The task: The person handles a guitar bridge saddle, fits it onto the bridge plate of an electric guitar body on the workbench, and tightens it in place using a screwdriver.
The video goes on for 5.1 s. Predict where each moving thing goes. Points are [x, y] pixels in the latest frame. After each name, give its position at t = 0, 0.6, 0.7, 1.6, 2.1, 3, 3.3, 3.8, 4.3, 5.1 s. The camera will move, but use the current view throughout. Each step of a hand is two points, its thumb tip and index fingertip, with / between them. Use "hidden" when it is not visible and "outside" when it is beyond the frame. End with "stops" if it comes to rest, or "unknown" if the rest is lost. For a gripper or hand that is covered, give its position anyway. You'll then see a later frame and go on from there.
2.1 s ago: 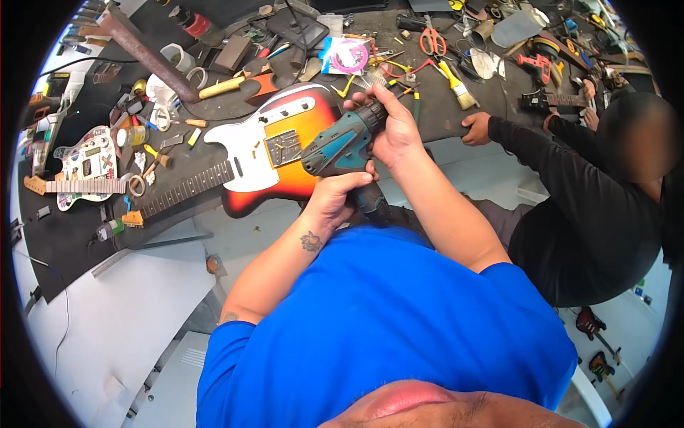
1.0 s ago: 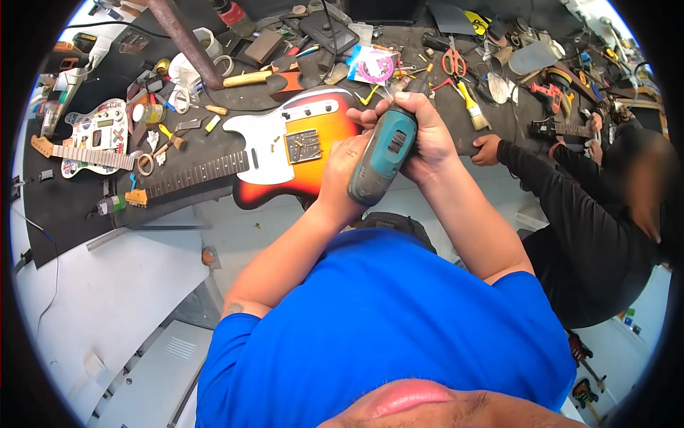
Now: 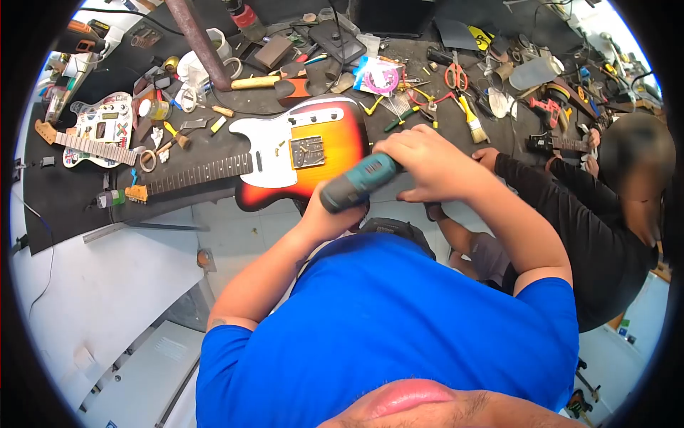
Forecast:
teal cordless drill: [359, 183] [346, 166] [363, 167] [347, 157] [352, 156] [366, 180] [360, 170] [251, 136] [195, 130] [198, 131]
thin screwdriver bit: hidden [420, 112] [420, 111] [417, 105] [427, 106] hidden hidden hidden [347, 158] [338, 154]
left hand: [363, 212]/[367, 196] [374, 201]/[372, 177] [381, 201]/[381, 182] [361, 195]/[379, 166] [373, 196]/[384, 163] [388, 204]/[389, 188] [390, 200]/[391, 181] [262, 170]/[254, 141] [192, 144]/[187, 138] [304, 151]/[301, 142]
right hand: [399, 187]/[383, 162] [409, 136]/[387, 138] [413, 108]/[391, 111] [423, 102]/[397, 100] [393, 127]/[390, 100] [426, 87]/[420, 99] [403, 90]/[409, 105] [473, 102]/[468, 107] [350, 160]/[353, 157] [343, 156]/[346, 154]

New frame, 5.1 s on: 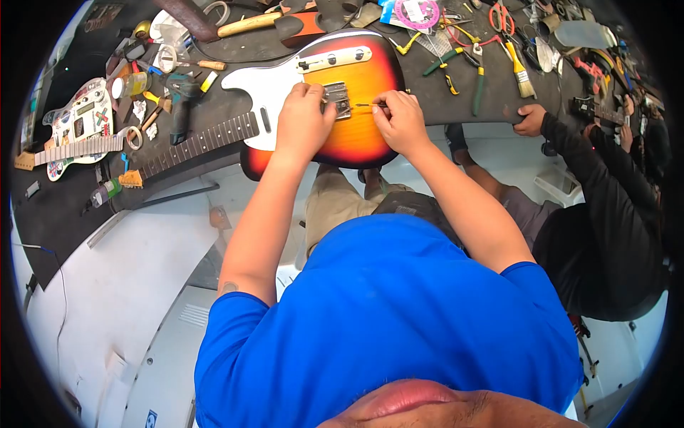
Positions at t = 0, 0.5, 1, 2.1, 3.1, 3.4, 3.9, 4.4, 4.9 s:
small brass bridge saddle: hidden [310, 106] [312, 108] hidden [323, 116] [324, 114] stops
left hand: [325, 104]/[319, 93] [308, 109]/[308, 102] [314, 117]/[312, 111] [329, 118]/[333, 111] [319, 118]/[321, 111] [323, 118]/[313, 97] [329, 113]/[331, 93] [326, 117]/[330, 111] [330, 114]/[330, 111]

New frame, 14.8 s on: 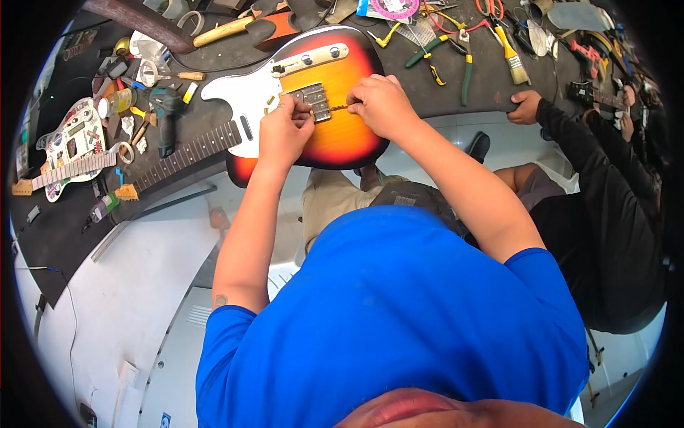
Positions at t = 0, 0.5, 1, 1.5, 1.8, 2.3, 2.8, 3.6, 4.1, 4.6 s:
right hand: [352, 108]/[354, 105] [353, 104]/[354, 103] [353, 105]/[348, 103] [361, 106]/[356, 102] [358, 109]/[353, 105] [357, 106]/[354, 104] [354, 104]/[355, 101] [349, 107]/[346, 100] [347, 106]/[345, 98] [351, 106]/[344, 95]

